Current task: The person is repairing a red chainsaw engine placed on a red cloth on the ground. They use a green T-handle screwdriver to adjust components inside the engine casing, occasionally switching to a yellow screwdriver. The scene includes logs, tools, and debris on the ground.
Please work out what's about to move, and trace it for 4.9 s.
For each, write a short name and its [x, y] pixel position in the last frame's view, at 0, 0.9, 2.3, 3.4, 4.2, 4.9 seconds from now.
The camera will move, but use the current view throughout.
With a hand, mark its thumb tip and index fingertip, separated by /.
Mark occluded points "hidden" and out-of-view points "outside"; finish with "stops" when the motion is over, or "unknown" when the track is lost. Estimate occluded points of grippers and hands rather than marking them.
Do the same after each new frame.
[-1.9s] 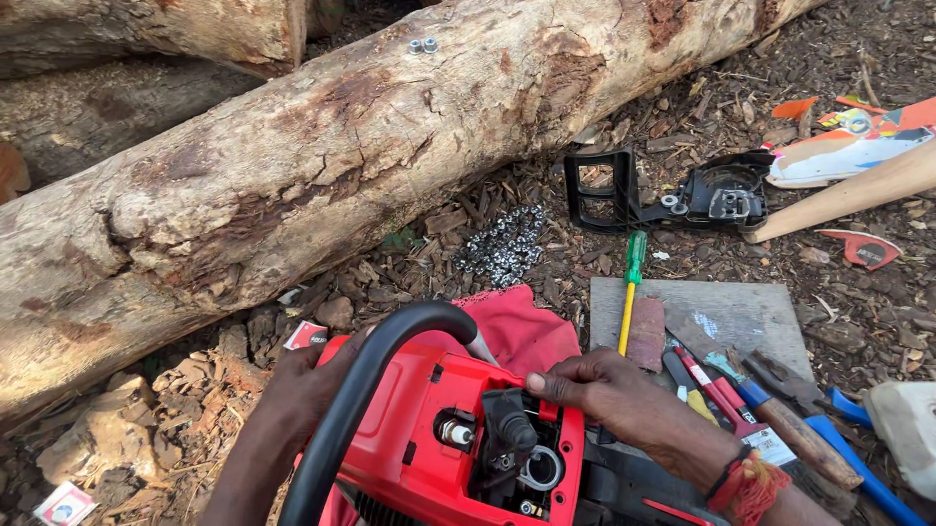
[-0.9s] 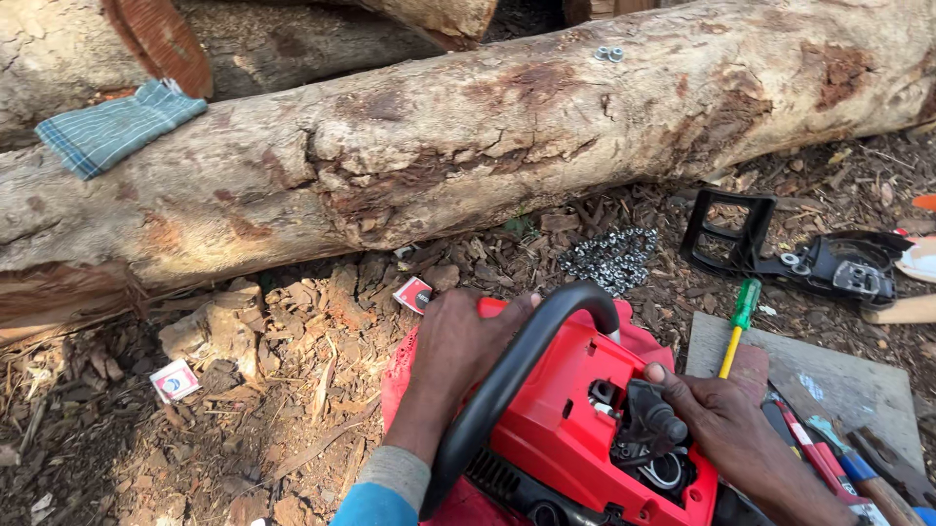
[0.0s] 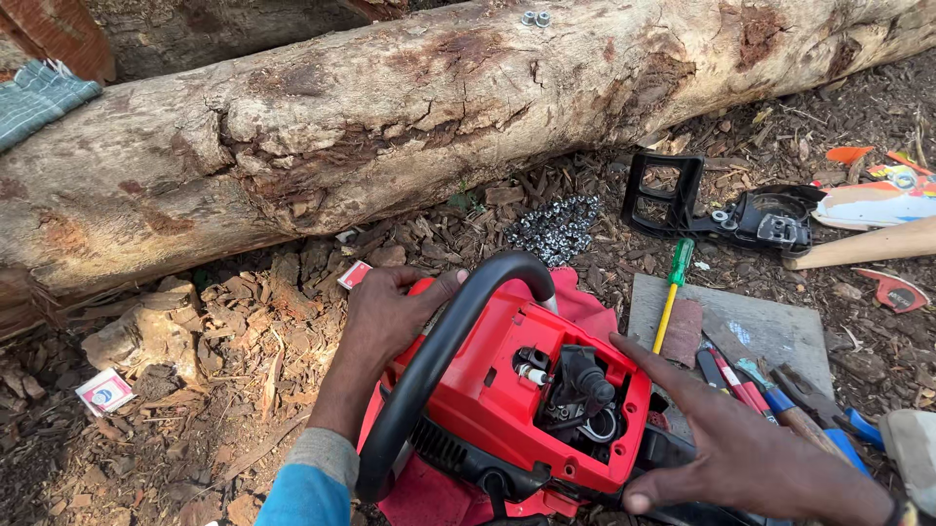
red chainsaw: [515, 392] [500, 425] [495, 418] [509, 398] [518, 382] [519, 384]
left hand: [462, 276]/[432, 289] [434, 298]/[435, 303] [416, 307]/[414, 299] [448, 286]/[427, 272] [435, 329]/[404, 357] [441, 334]/[405, 354]
right hand: [622, 496]/[624, 336] [603, 486]/[620, 385] [621, 477]/[623, 395] [607, 517]/[630, 351] [613, 487]/[648, 339] [602, 491]/[654, 345]

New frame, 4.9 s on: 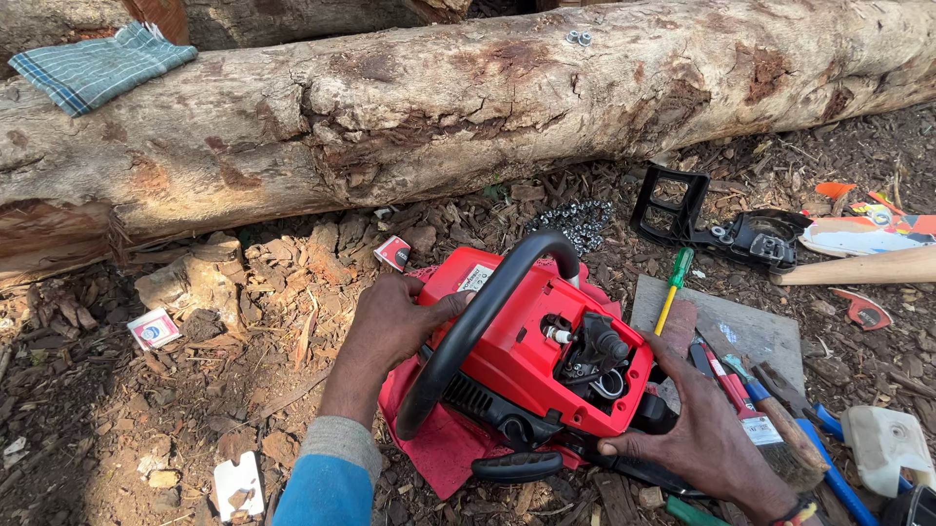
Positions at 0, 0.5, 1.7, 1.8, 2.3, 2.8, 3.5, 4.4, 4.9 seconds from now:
red chainsaw: [532, 355] [536, 353] [536, 357] [533, 353] [534, 353] [530, 353] [529, 357] [496, 380] [495, 386]
left hand: [468, 303]/[430, 321] [467, 299]/[429, 313] [446, 260]/[445, 284] [445, 258]/[446, 279] [450, 267]/[453, 292] [451, 272]/[432, 310] [438, 279]/[429, 311] [402, 298]/[398, 310] [419, 285]/[406, 302]
right hand: [599, 450]/[651, 333] [602, 452]/[646, 333] [662, 386]/[651, 358] [661, 389]/[653, 358] [661, 384]/[655, 362] [660, 386]/[649, 370] [597, 449]/[637, 329] [614, 466]/[622, 392] [585, 387]/[573, 366]

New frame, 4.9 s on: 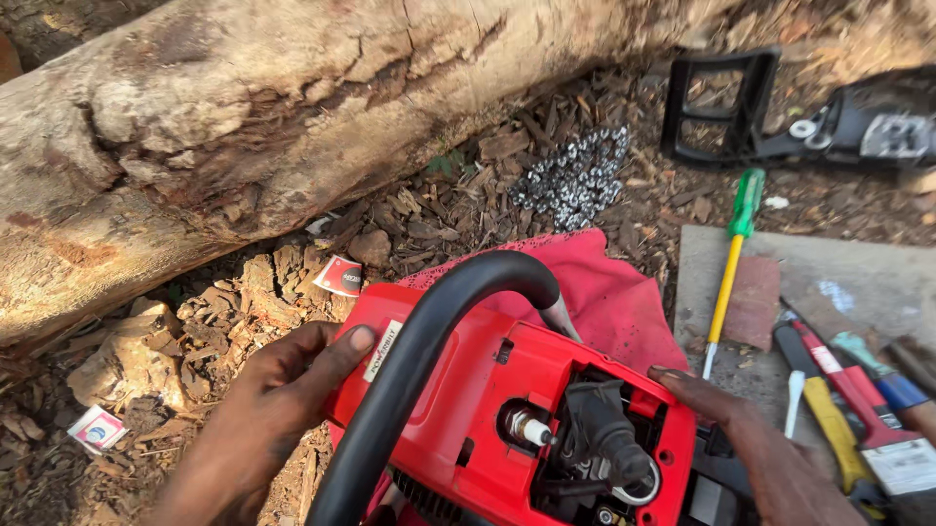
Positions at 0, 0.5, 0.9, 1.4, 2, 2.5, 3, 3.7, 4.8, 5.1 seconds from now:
red chainsaw: [505, 431] [553, 411] [552, 413] [523, 437] [520, 434] [513, 429] [503, 468] stops
left hand: [361, 338]/[364, 350] [437, 277]/[418, 286] [455, 267]/[417, 263] [440, 275]/[421, 249] [441, 278]/[427, 257] [434, 279]/[397, 276] [303, 239]/[328, 218] [552, 322]/[566, 307] [556, 329]/[563, 310] [551, 325]/[561, 300]
right hand: [638, 389]/[622, 352] [735, 444]/[738, 315] [716, 488]/[758, 319] outside/[702, 350] outside/[692, 352] outside/[686, 345] [737, 465]/[717, 358] [718, 404]/[704, 402] [711, 402]/[704, 407] [724, 407]/[723, 408]

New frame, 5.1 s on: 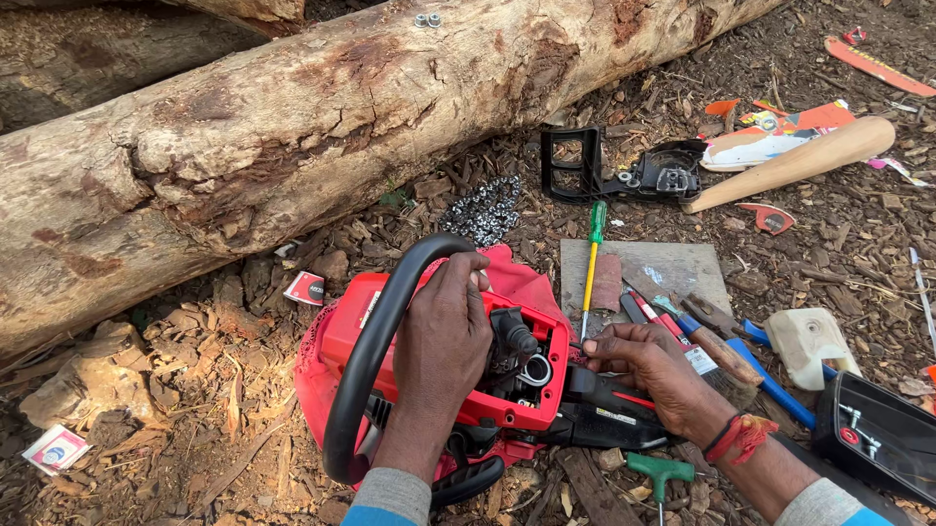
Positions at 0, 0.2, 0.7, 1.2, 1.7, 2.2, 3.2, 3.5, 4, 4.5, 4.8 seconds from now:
green T-handle screwdriver: [660, 481] [660, 481] [660, 481] [660, 481] [660, 481] [660, 481] [660, 481] [660, 481] [660, 481] [643, 446] [659, 449]
small silver screw: [579, 346] [577, 347] [601, 319] [628, 287] [571, 330] [558, 377] [578, 365] [599, 371] [540, 351] [490, 335] [493, 338]
left hand: [476, 281]/[481, 266] [473, 280]/[480, 265] [479, 280]/[484, 265] [497, 278]/[493, 263] [579, 347]/[559, 329] [517, 423]/[479, 277] [563, 369]/[567, 364] [596, 387]/[592, 367] [537, 363]/[543, 354] [491, 347]/[490, 342] [499, 351]/[489, 341]
right hand: [592, 347]/[593, 351] [593, 345]/[596, 350] [585, 344]/[583, 356] [640, 283]/[631, 290] [589, 332]/[570, 318] [572, 374]/[552, 362] [595, 370]/[579, 346] [616, 373]/[600, 356] [638, 403]/[645, 391] [632, 464]/[660, 447] [657, 470]/[673, 446]

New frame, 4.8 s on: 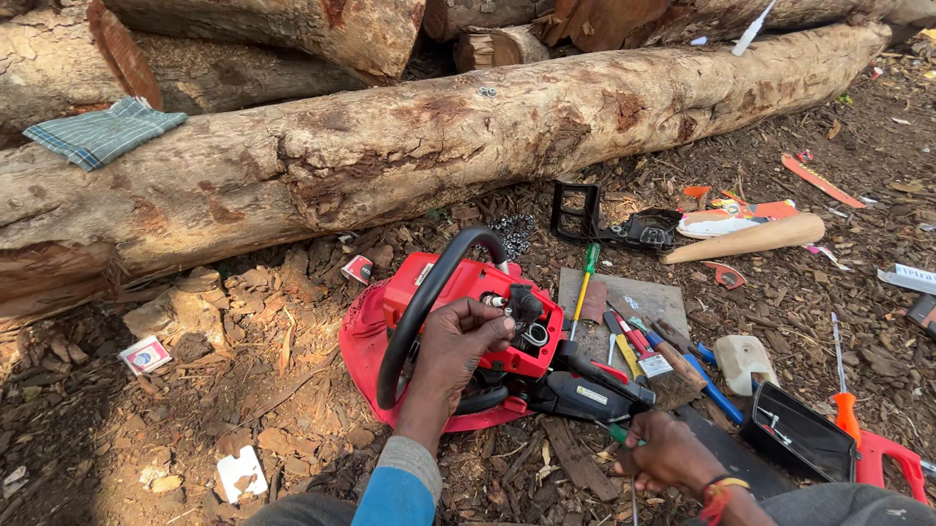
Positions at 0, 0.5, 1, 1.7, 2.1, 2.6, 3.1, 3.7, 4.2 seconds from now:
green T-handle screwdriver: [623, 443] [686, 337] [712, 331] [681, 349] [677, 345] [571, 257] [544, 290] [530, 299] [545, 290]
small silver screw: [507, 313] [605, 402] [583, 395] [573, 399] [573, 398] hidden hidden hidden hidden
left hand: [511, 322]/[503, 315] [597, 408]/[600, 400] [577, 402]/[580, 392] [568, 404]/[568, 405] [571, 405]/[570, 397] [529, 341]/[528, 327] [522, 360]/[523, 345] [513, 357]/[514, 347] [541, 325]/[534, 319]
right hand: [620, 464]/[635, 447] [691, 349]/[699, 348] [697, 347]/[711, 343] [672, 362]/[689, 364] [662, 355]/[684, 314] [560, 284]/[552, 237] [537, 316]/[524, 274] [526, 328]/[510, 290] [536, 320]/[521, 267]

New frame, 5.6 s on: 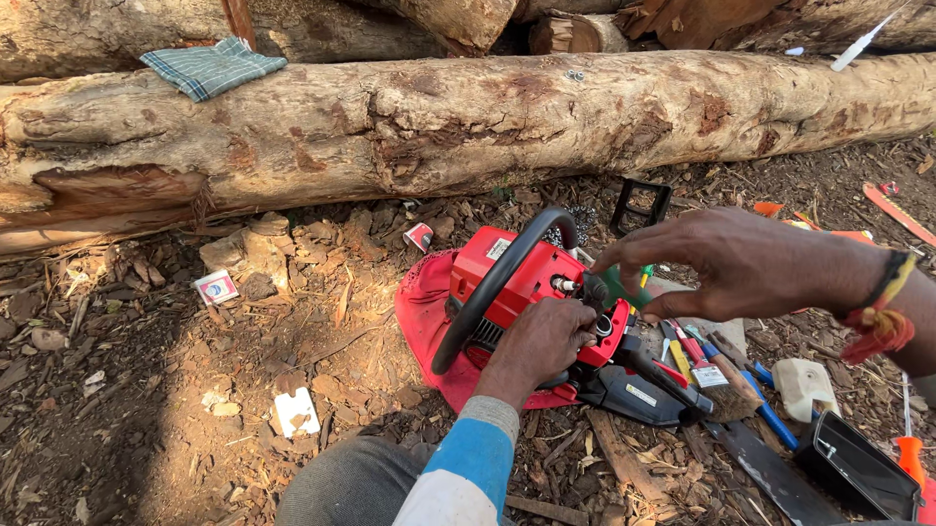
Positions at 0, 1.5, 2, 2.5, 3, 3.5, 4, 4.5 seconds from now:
left hand: [591, 338]/[582, 336] [620, 325]/[607, 322] [616, 326]/[600, 323] [610, 327]/[597, 327] [604, 331]/[588, 331] [602, 330]/[599, 329] [623, 328]/[613, 314] [626, 316]/[618, 305]
right hand: [646, 318]/[632, 290] [557, 216]/[545, 143] [628, 276]/[668, 285] [655, 295]/[655, 268] [637, 307]/[669, 278] [632, 320]/[641, 283] [633, 321]/[631, 283] [646, 325]/[611, 274]

